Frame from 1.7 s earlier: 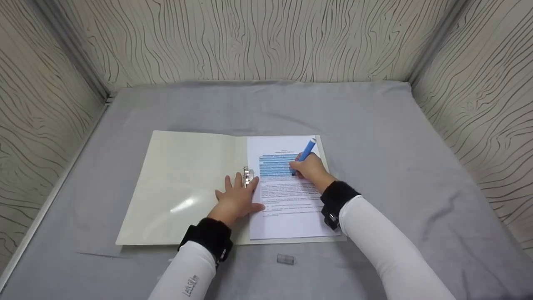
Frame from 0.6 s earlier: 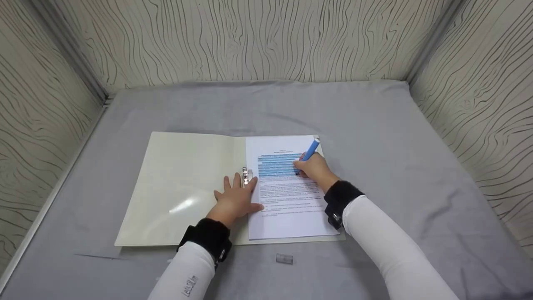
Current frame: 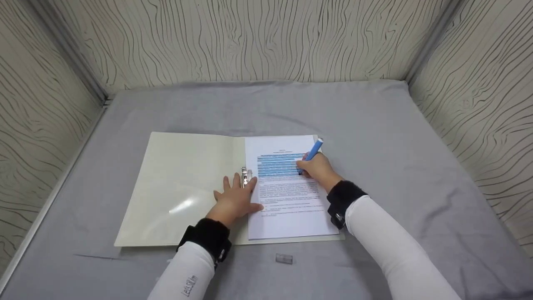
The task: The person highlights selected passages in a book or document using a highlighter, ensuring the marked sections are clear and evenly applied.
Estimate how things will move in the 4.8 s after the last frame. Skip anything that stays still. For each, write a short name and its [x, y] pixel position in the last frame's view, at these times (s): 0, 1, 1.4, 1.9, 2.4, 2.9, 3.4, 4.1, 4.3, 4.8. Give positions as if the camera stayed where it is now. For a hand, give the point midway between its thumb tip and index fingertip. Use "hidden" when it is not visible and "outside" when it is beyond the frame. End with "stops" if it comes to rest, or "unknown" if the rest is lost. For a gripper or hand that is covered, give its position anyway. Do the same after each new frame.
blue highlighter: [311, 155] [317, 155] [318, 155] [321, 155] [323, 155] [327, 156] [328, 155] [331, 155] [334, 156] [338, 168]
right hand: [307, 171] [312, 171] [314, 171] [316, 171] [318, 170] [322, 170] [322, 171] [323, 169] [325, 170] [323, 178]

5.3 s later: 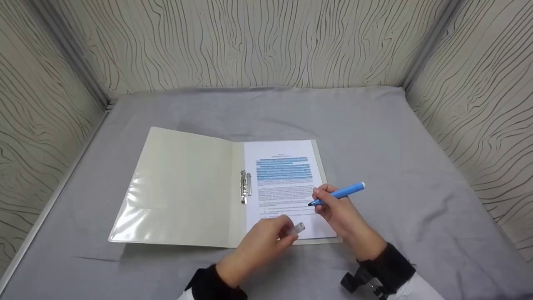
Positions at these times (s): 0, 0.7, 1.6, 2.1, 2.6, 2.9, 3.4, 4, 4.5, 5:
blue highlighter: [339, 194] [330, 214] [329, 220] [331, 225] [331, 221] [353, 186] [347, 178] [342, 182] stops
clear highlighter cap: [297, 228] [296, 225] [299, 229] [306, 231] [305, 233] [336, 208] [351, 199] [348, 204] stops
cream folder with printed pages: [233, 191] [233, 191] [233, 191] [233, 191] [233, 191] [233, 191] [233, 191] [234, 187] [269, 186] [284, 186]
left hand: [302, 242] [303, 234] [308, 239] [310, 238] [308, 240] [269, 229] [157, 214] [131, 204] [249, 206] [275, 231]
right hand: [322, 199] [316, 216] [312, 214] [310, 213] [306, 214] [332, 195] [347, 180] stops

